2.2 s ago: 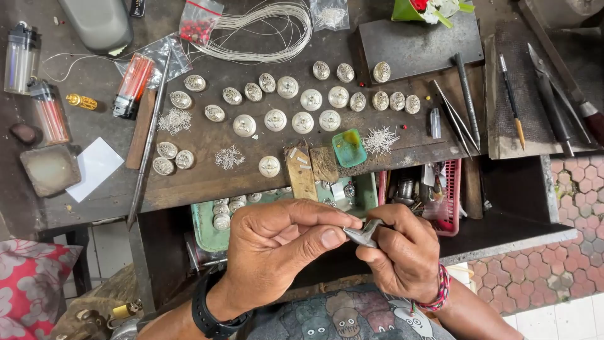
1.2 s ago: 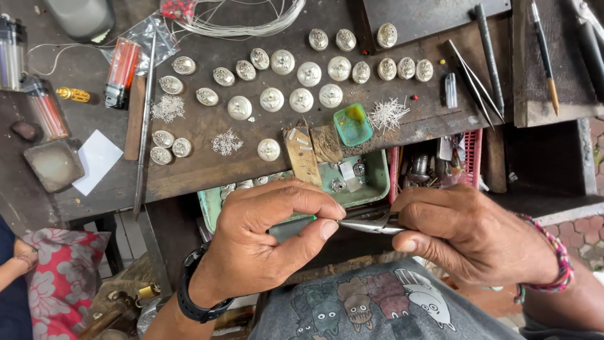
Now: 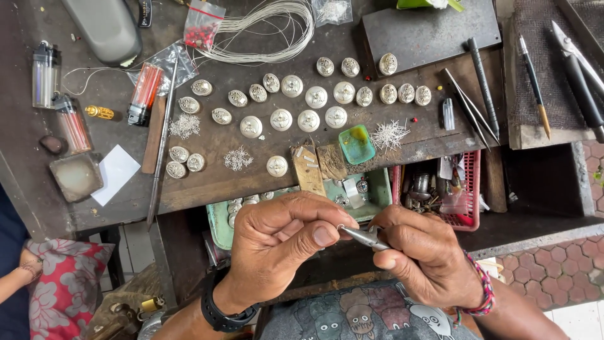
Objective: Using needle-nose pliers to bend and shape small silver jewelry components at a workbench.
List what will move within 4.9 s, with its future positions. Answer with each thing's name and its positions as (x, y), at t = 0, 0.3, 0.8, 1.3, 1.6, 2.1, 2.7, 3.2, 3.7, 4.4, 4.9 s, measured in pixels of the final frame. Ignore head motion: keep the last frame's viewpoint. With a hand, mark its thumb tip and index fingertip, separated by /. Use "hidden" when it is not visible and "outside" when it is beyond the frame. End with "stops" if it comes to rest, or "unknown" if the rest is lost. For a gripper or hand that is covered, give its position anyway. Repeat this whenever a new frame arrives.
steel needle-nose pliers: (375, 243) (369, 244) (364, 245) (363, 246) (363, 245) (355, 236) (346, 234) (343, 234) (358, 245) (356, 246) (353, 248)
tiny silver wire piece: (340, 227) (337, 227) (333, 229) (332, 230) (332, 230) (323, 220) hidden hidden (323, 218) (319, 224) (319, 224)
left hand: (332, 230)/(342, 222) (332, 230)/(340, 223) (319, 223)/(337, 226) (322, 225)/(337, 228) (322, 224)/(337, 227) (312, 216)/(322, 216) (304, 205)/(320, 209) (302, 207)/(318, 206) (305, 218)/(315, 208) (308, 215)/(315, 218) (306, 216)/(312, 217)
right hand: (384, 257)/(395, 256) (375, 259)/(390, 258) (370, 262)/(387, 262) (368, 261)/(383, 261) (369, 260)/(383, 260) (361, 252)/(368, 248) (357, 250)/(357, 271) (353, 248)/(354, 269) (372, 249)/(384, 277) (371, 250)/(386, 278) (364, 255)/(379, 279)

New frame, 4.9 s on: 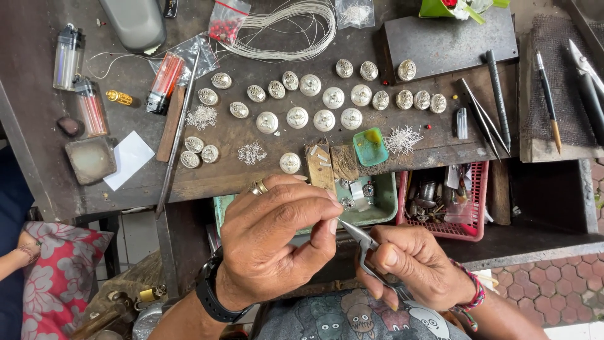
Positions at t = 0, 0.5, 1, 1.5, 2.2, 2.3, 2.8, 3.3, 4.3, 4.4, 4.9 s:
steel needle-nose pliers: (368, 246) (356, 247) (354, 247) (361, 245) (357, 233) (357, 232) (356, 233) (357, 233) (359, 230) stops
tiny silver wire piece: (338, 219) (334, 219) (330, 219) (327, 221) (327, 211) (327, 211) (327, 212) (327, 212) (329, 210) (327, 211) (325, 214)
left hand: (330, 209)/(336, 210) (325, 216)/(331, 209) (323, 226)/(326, 207) (315, 213)/(330, 222) (319, 208)/(325, 212) (317, 207)/(324, 212) (318, 206)/(324, 210) (319, 207)/(325, 212) (313, 206)/(315, 213) (314, 206)/(316, 214) (320, 212)/(316, 219)
right hand: (380, 252)/(391, 278) (367, 260)/(356, 282) (366, 263)/(356, 287) (373, 253)/(374, 279) (361, 248)/(370, 246) (359, 248)/(370, 246) (358, 248)/(367, 246) (358, 246)/(371, 250) (361, 244)/(370, 243) (364, 244)/(372, 242) (367, 245)/(378, 242)

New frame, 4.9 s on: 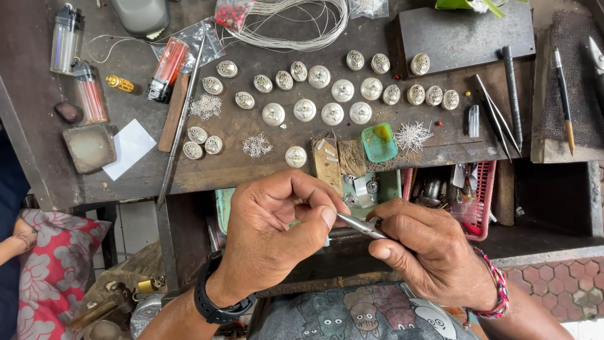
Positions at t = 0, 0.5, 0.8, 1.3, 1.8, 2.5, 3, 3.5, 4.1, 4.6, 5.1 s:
steel needle-nose pliers: (372, 231) (374, 231) (371, 233) (377, 235) (383, 234) (384, 235) (387, 232) (390, 238) (390, 238) (389, 239) (379, 235)
tiny silver wire piece: (336, 213) (338, 209) (333, 213) (339, 218) (348, 218) (349, 219) (354, 211) (360, 218) (357, 217) stops
left hand: (332, 212)/(327, 219) (334, 210)/(335, 215) (330, 212)/(329, 221) (334, 214)/(335, 222) (345, 206)/(355, 214) (344, 209)/(354, 218) (366, 230)/(353, 200) (358, 222)/(363, 209) (351, 219)/(358, 210) (345, 219)/(357, 213) (345, 213)/(354, 208)
right hand: (378, 247)/(388, 243) (380, 245)/(389, 247) (375, 247)/(387, 249) (386, 250)/(392, 250) (394, 249)/(407, 254) (393, 250)/(396, 252) (391, 247)/(402, 252) (394, 255)/(384, 252) (395, 255)/(390, 253) (406, 256)/(392, 268) (399, 250)/(386, 275)

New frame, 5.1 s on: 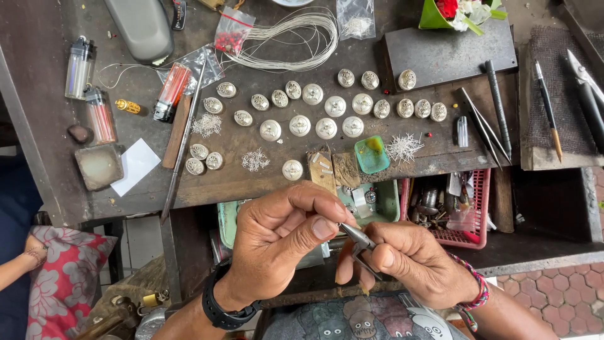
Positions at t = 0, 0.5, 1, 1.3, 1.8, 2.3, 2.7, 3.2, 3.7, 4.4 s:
tiny silver wire piece: (340, 225) (340, 226) (341, 229) (337, 226) (335, 224) (335, 227) (335, 228) (334, 227) (329, 219) (324, 221)
left hand: (330, 222)/(339, 217) (332, 223)/(340, 220) (332, 226)/(341, 223) (328, 227)/(335, 222) (322, 225)/(332, 220) (322, 226)/(332, 220) (319, 225)/(329, 223) (319, 226)/(329, 223) (316, 222)/(319, 206) (312, 218)/(305, 204)
right hand: (382, 256)/(374, 281) (381, 255)/(385, 278) (380, 257)/(381, 281) (374, 260)/(385, 270) (374, 257)/(369, 260) (372, 256)/(375, 264) (367, 257)/(382, 269) (365, 259)/(375, 268) (365, 253)/(375, 254) (356, 252)/(368, 252)

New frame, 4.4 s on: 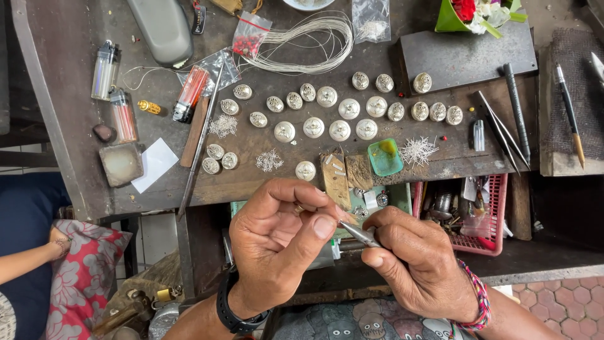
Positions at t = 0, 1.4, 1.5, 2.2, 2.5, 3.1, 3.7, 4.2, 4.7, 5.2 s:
steel needle-nose pliers: (370, 240) (403, 238) (403, 237) (354, 219) (462, 160) (499, 150) (484, 152) (481, 154) (377, 194) (425, 242)
tiny silver wire piece: (339, 222) (263, 181) stops
tiny silver wire piece: hidden hidden hidden hidden hidden hidden hidden (442, 131) (327, 175) (399, 216)
left hand: (329, 218)/(322, 204) (226, 172)/(234, 176) (215, 175)/(231, 181) (204, 187)/(217, 185) (272, 200)/(273, 200) (322, 235)/(317, 233) (314, 250)/(313, 237) (312, 239)/(312, 242) (284, 208)/(273, 199) (311, 293)/(296, 258)
right hand: (371, 253)/(382, 254) (402, 230)/(388, 220) (397, 247)/(382, 232) (340, 230)/(347, 229) (441, 181)/(433, 183) (505, 167)/(539, 176) (492, 171)/(519, 176) (488, 171)/(522, 186) (400, 212)/(401, 215) (431, 261)/(429, 267)

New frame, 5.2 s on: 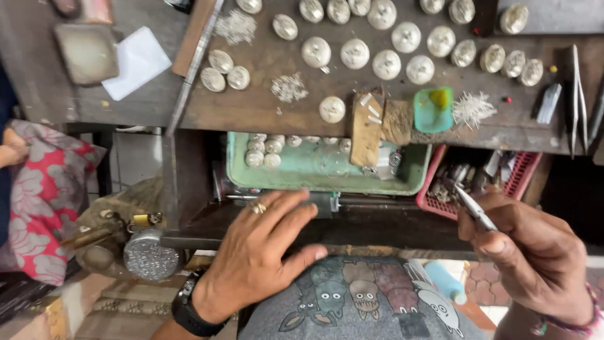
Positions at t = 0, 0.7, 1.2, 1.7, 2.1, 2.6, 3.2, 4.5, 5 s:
steel needle-nose pliers: (481, 218) (489, 224) (474, 191) (429, 166) (465, 160) (401, 170) (398, 171) (394, 161) (400, 167)
tiny silver wire piece: (454, 183) (459, 190) (403, 158) (391, 136) (382, 136) (371, 137) (368, 139) (363, 139) (367, 144)
left hand: (326, 252)/(311, 210) (357, 241)/(341, 205) (416, 187)/(443, 97) (395, 131)/(404, 122) (371, 115)/(381, 112) (366, 123)/(380, 121) (365, 129)/(376, 126) (359, 128)/(369, 125) (357, 133)/(368, 134)
right hand: (490, 242)/(475, 246) (500, 245)/(488, 256) (517, 217)/(486, 247) (473, 173)/(424, 224) (517, 173)/(485, 208) (426, 172)/(429, 204) (424, 171)/(423, 202) (392, 178)/(408, 166) (426, 180)/(406, 212)

